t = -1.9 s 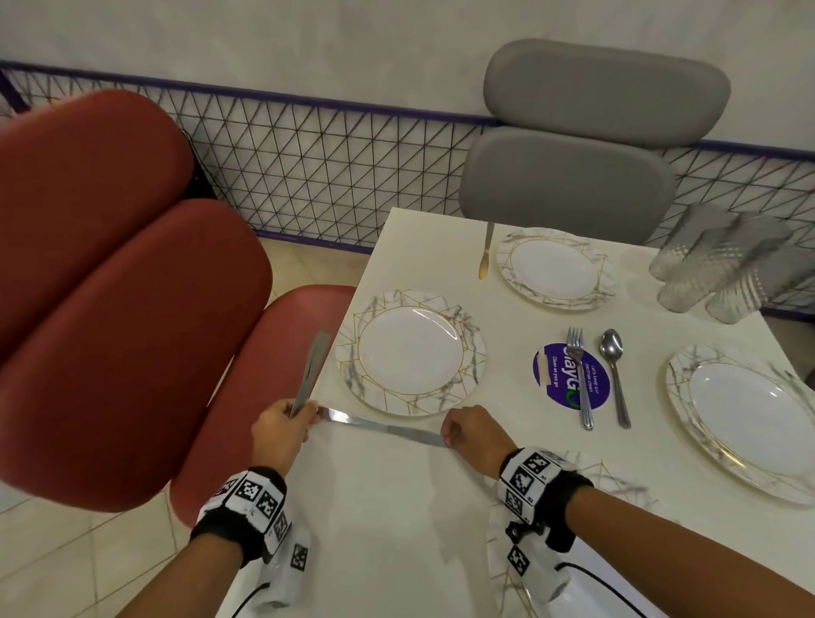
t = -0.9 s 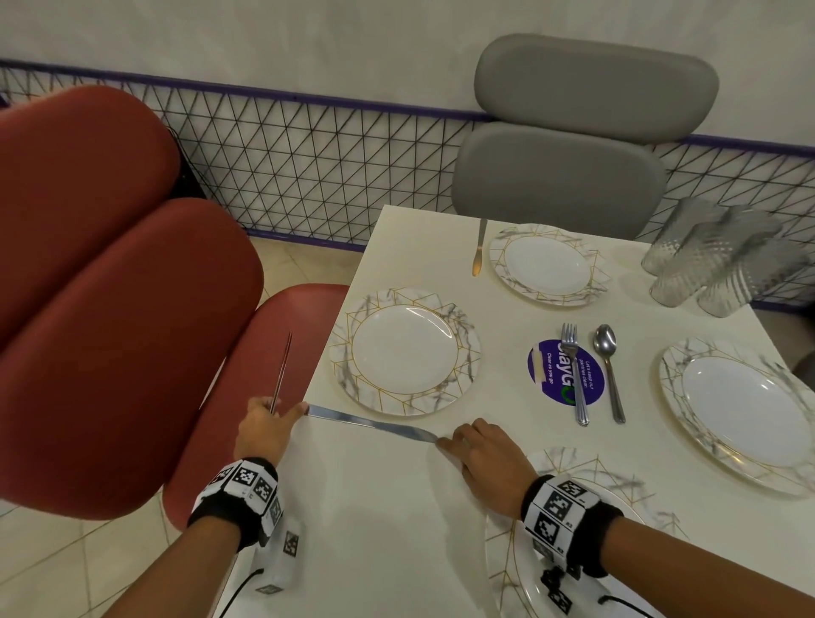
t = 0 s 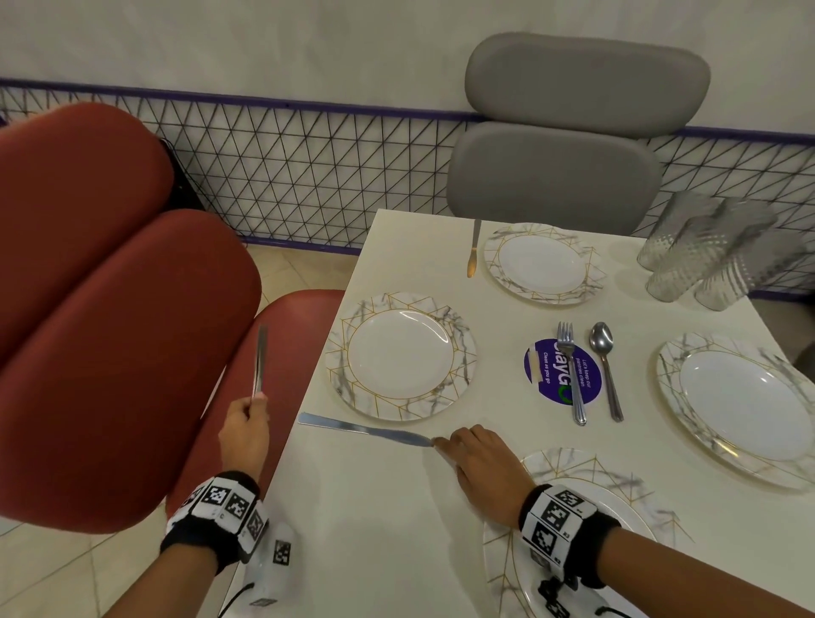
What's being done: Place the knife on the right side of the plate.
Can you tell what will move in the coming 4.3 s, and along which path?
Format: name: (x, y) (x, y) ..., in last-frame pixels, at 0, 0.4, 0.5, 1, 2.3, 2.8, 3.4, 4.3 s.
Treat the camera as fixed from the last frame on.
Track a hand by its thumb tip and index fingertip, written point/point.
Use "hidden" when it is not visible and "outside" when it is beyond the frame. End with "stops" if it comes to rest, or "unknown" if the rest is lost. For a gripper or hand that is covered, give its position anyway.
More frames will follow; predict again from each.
silver table knife: hidden (355, 345) (398, 359) (627, 405) outside outside outside hidden
silver table knife: (259, 376) (344, 344) (391, 345) (605, 387) (597, 443) (596, 443) (595, 439) (617, 357)
left hand: (260, 394)/(263, 400) (357, 371)/(356, 373) (401, 373)/(399, 375) (608, 411)/(605, 424) (595, 452)/(590, 467) (594, 452)/(588, 466) (583, 451)/(594, 462) (630, 380)/(632, 386)
right hand: (460, 498)/(433, 463) (522, 463)/(488, 428) (544, 459)/(515, 427) (645, 427)/(625, 426) outside/(724, 556) outside/(712, 568) outside/(714, 568) (639, 453)/(634, 446)

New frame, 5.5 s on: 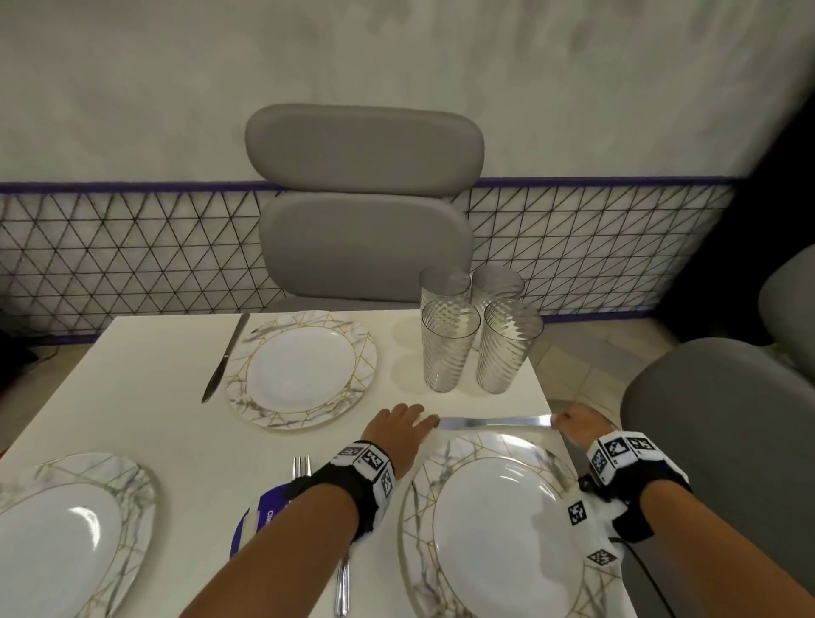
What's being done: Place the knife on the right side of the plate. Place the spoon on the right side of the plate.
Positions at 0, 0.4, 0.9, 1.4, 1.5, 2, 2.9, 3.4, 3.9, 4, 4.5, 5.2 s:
silver table knife: (494, 422) (492, 424) (488, 423) (490, 425) (490, 423) (506, 410) stops
silver spoon: hidden hidden hidden hidden hidden hidden hidden hidden hidden hidden (92, 545) (125, 394)
silver spoon: (340, 530) (340, 530) (340, 530) (340, 530) (340, 530) (340, 530) (335, 525) (259, 554) (160, 569) (145, 549) outside outside
left hand: (404, 444)/(435, 407) (406, 442)/(434, 411) (408, 443)/(433, 414) (403, 448)/(433, 415) (395, 441)/(426, 405) (264, 483)/(293, 460) (137, 599)/(177, 579) (202, 534)/(219, 517) (198, 542)/(199, 563) (172, 539)/(170, 557) (51, 560)/(30, 579) outside
right hand: (554, 418)/(554, 433) (567, 426)/(554, 416) (580, 435)/(551, 413) (576, 435)/(549, 413) (572, 435)/(548, 411) (454, 441)/(443, 422) (351, 566)/(366, 542) (273, 557)/(265, 573) (195, 584)/(191, 611) (232, 544)/(227, 558) (176, 474)/(160, 466) (165, 387)/(165, 385)

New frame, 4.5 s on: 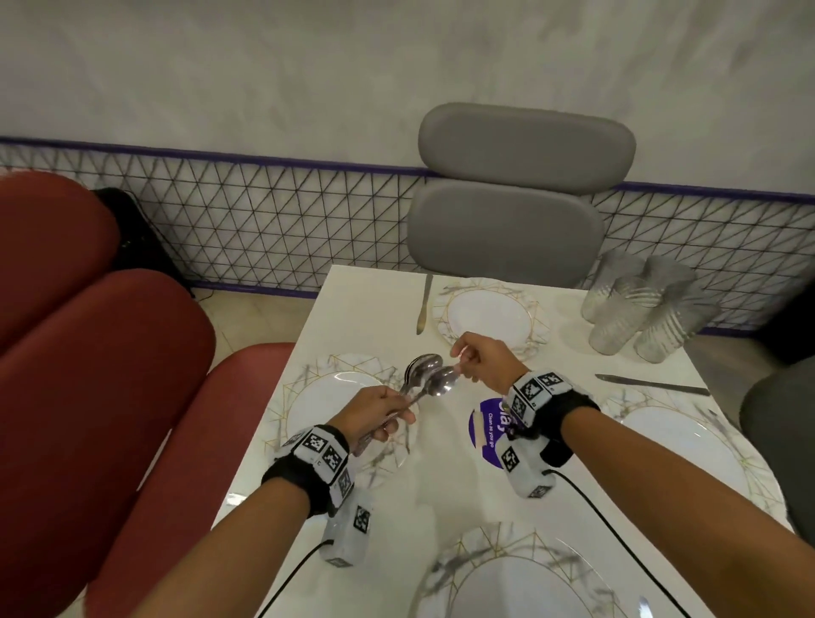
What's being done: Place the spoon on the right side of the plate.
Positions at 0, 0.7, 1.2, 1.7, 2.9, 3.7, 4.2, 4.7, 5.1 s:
silver spoon: (414, 399) (390, 315) (395, 322) (393, 321) (413, 294) stops
silver spoon: hidden hidden hidden hidden hidden hidden (324, 383) (307, 485) (283, 531)
silver spoon: (400, 395) (285, 364) (289, 360) (299, 357) (301, 344) (312, 344) (301, 389) (229, 481) (187, 515)
left hand: (409, 398)/(404, 405) (296, 359)/(300, 363) (298, 357)/(302, 363) (309, 355)/(312, 361) (307, 342)/(315, 352) (318, 345)/(319, 355) (325, 381)/(315, 391) (259, 483)/(255, 483) (219, 517)/(206, 521)
right hand: (463, 365)/(455, 357) (427, 312)/(422, 311) (411, 339)/(400, 341) (397, 340)/(390, 339) (411, 307)/(407, 309) (405, 300)/(408, 293) (357, 347)/(359, 350) (374, 468)/(365, 456) (344, 532)/(342, 523)

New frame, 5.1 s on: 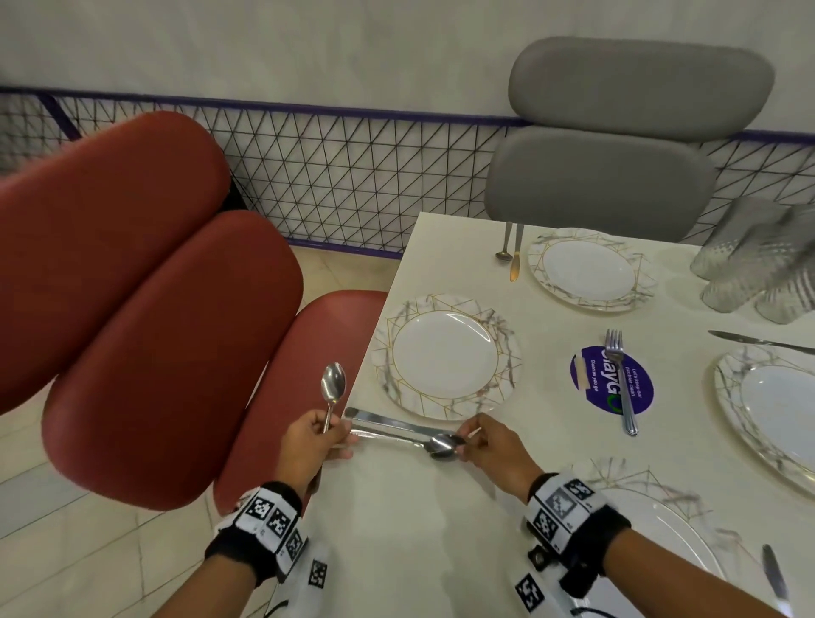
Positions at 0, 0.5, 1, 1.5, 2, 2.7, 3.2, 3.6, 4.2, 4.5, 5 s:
silver spoon: hidden hidden hidden hidden hidden (741, 464) outside outside outside outside outside
silver spoon: (327, 415) (322, 412) (317, 412) (316, 413) (404, 399) (709, 471) (699, 485) (693, 497) (717, 501) (717, 501) (710, 502)
left hand: (348, 424)/(339, 425) (336, 419)/(332, 423) (344, 430)/(321, 432) (341, 434)/(318, 436) (401, 404)/(406, 420) (727, 467)/(710, 477) (703, 475)/(702, 483) (689, 485)/(691, 488) (715, 489)/(713, 495) (718, 491)/(711, 497) (712, 490)/(704, 495)
right hand: (460, 449)/(461, 440) (458, 456)/(453, 446) (454, 453)/(450, 445) (454, 452)/(450, 444) (492, 432)/(487, 423) (723, 459)/(754, 454) outside outside outside outside outside

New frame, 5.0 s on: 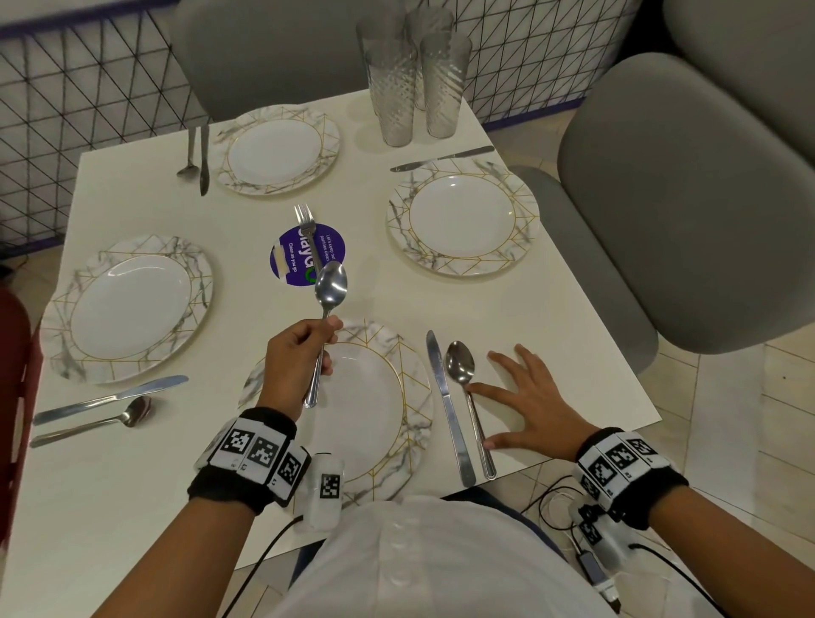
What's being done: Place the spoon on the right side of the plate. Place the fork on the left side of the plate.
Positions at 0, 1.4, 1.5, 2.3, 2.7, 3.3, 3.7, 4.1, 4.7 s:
silver spoon: (471, 406) (463, 424) stops
silver spoon: (322, 330) (240, 241) (261, 218) (438, 132) (443, 144) (444, 141) (437, 137) stops
bunch of silver forks: (309, 240) (309, 240) (309, 240) (309, 240) (309, 240) (309, 240) (309, 240) (311, 250) (235, 232)
left hand: (334, 318)/(341, 323) (247, 241)/(249, 249) (265, 218)/(273, 228) (387, 141)/(395, 140) (398, 146)/(406, 147) (396, 145)/(403, 147) (317, 174)/(329, 170) (254, 244)/(263, 247) (228, 219)/(247, 240)
right hand: (482, 442)/(467, 383) (293, 283)/(293, 280) (314, 251)/(312, 254) (489, 128)/(479, 119) (504, 145)/(489, 136) (505, 143)/(486, 132) (467, 149)/(454, 139) (303, 238)/(324, 240) (237, 237)/(245, 235)

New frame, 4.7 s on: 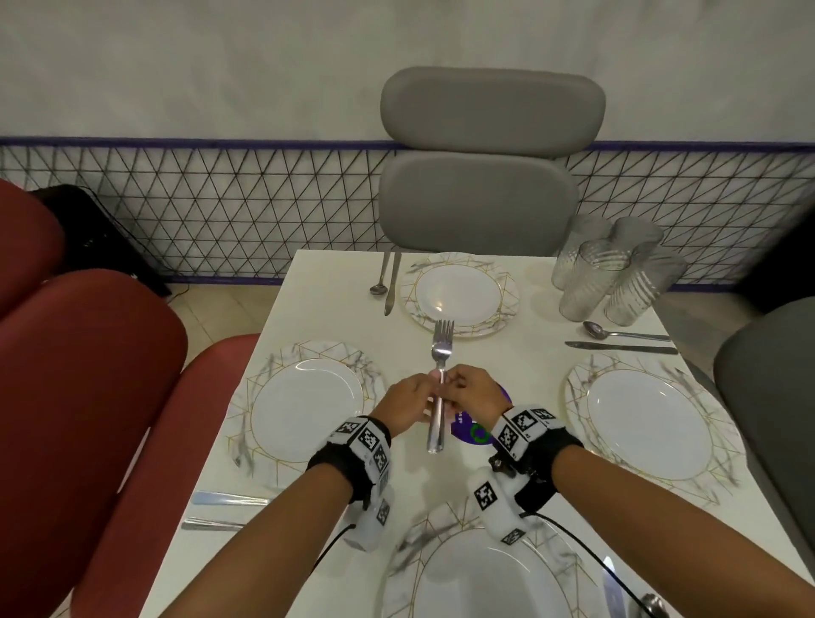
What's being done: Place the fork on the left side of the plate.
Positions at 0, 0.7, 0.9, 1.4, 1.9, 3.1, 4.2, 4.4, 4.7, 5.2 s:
silver fork: hidden (453, 371) (456, 378) (561, 319) (530, 346) (530, 281) (526, 280) stops
silver fork: hidden hidden hidden hidden hidden hidden hidden hidden (407, 387) (316, 431)
bunch of silver forks: (439, 386) (431, 392) (431, 390) (412, 383) (413, 388) (430, 367) (426, 374) (423, 378) (398, 400) (266, 444)
left hand: (437, 371)/(442, 393) (455, 370)/(460, 388) (454, 368)/(460, 389) (422, 358)/(430, 374) (421, 365)/(430, 380) (438, 340)/(447, 356) (431, 350)/(444, 361) (428, 357)/(439, 367) (408, 382)/(419, 393) (274, 442)/(272, 461)
right hand: (435, 388)/(444, 389) (475, 349)/(490, 340) (494, 349)/(494, 342) (589, 334)/(589, 330) (551, 384)/(547, 368) (545, 303)/(534, 306) (549, 305)/(528, 296) (525, 307)/(513, 301) (441, 343)/(438, 345) (384, 390)/(374, 396)

